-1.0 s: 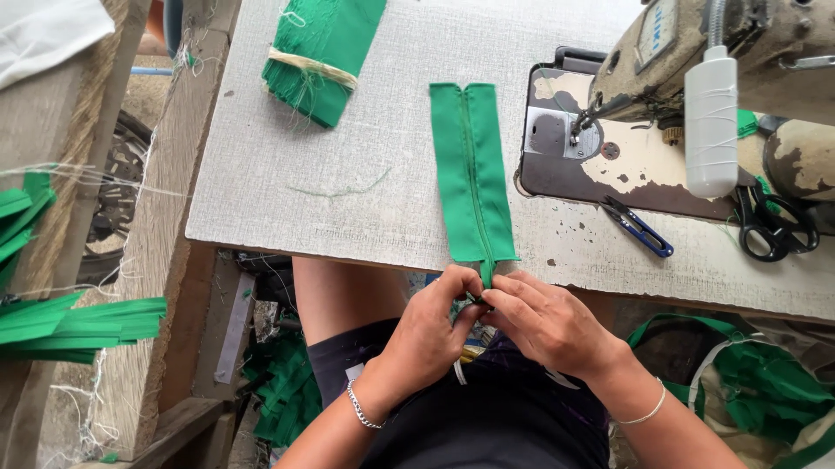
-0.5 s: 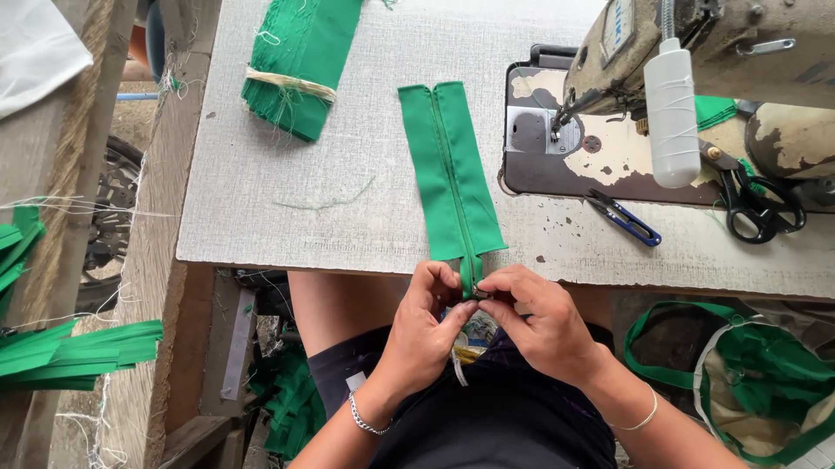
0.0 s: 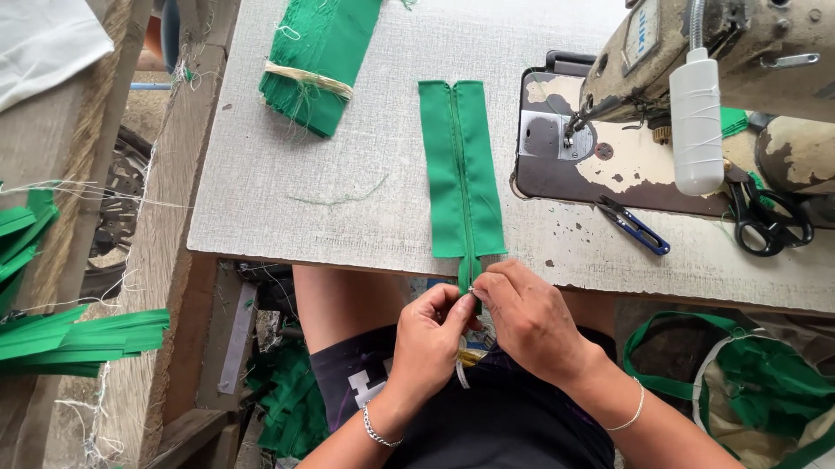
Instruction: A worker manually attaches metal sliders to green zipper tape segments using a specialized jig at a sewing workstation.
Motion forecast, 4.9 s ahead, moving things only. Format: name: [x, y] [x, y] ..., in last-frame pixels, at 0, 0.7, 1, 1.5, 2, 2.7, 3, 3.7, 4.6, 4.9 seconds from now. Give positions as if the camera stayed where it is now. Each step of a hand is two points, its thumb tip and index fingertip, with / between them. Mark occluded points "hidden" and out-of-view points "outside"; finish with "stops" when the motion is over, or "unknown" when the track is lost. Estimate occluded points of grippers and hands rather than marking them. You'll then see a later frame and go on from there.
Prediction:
green zipper tape segment: [462, 180] [468, 192] [467, 190] [453, 108] [454, 104] [459, 111] [497, 143] [483, 400] [467, 435] [474, 405]
small metal zipper slider: [472, 290] [471, 189] [468, 187] hidden hidden hidden hidden hidden hidden hidden
left hand: [471, 298]/[474, 314] [487, 321]/[470, 302] [451, 189]/[463, 169] [465, 106]/[455, 66] [450, 201]/[487, 171] [485, 205]/[486, 195] [493, 219]/[487, 224] [506, 363]/[508, 369] [483, 410]/[484, 425] [499, 421]/[496, 435]
right hand: [485, 285]/[483, 292] [482, 183]/[485, 193] [476, 185]/[475, 186] [479, 197]/[476, 205] [487, 189]/[482, 192] [497, 192]/[495, 200] [499, 213]/[499, 231] [518, 345]/[524, 367] [501, 398]/[493, 411] [512, 410]/[534, 426]

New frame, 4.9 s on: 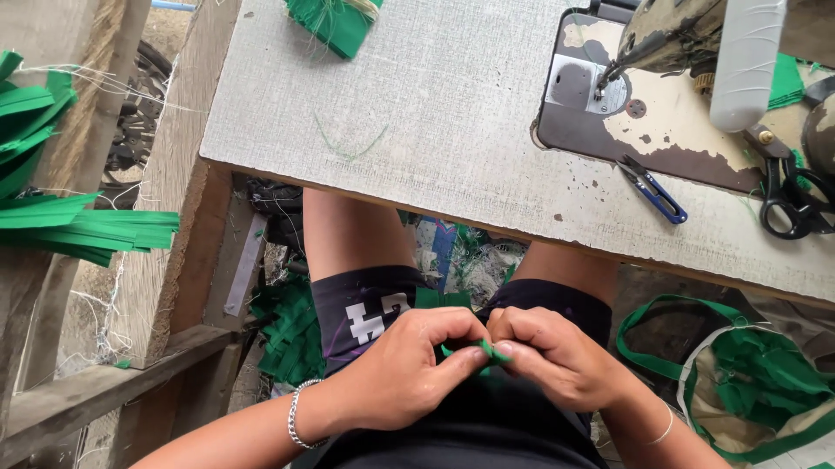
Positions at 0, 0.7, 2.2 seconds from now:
green zipper tape segment: [463, 336] [452, 358] [502, 309]
small metal zipper slider: hidden [495, 408] [514, 294]
left hand: [485, 352]/[481, 365] [480, 401]/[497, 410] [515, 298]/[529, 313]
right hand: [499, 344]/[519, 364] [510, 398]/[524, 419] [542, 301]/[526, 295]

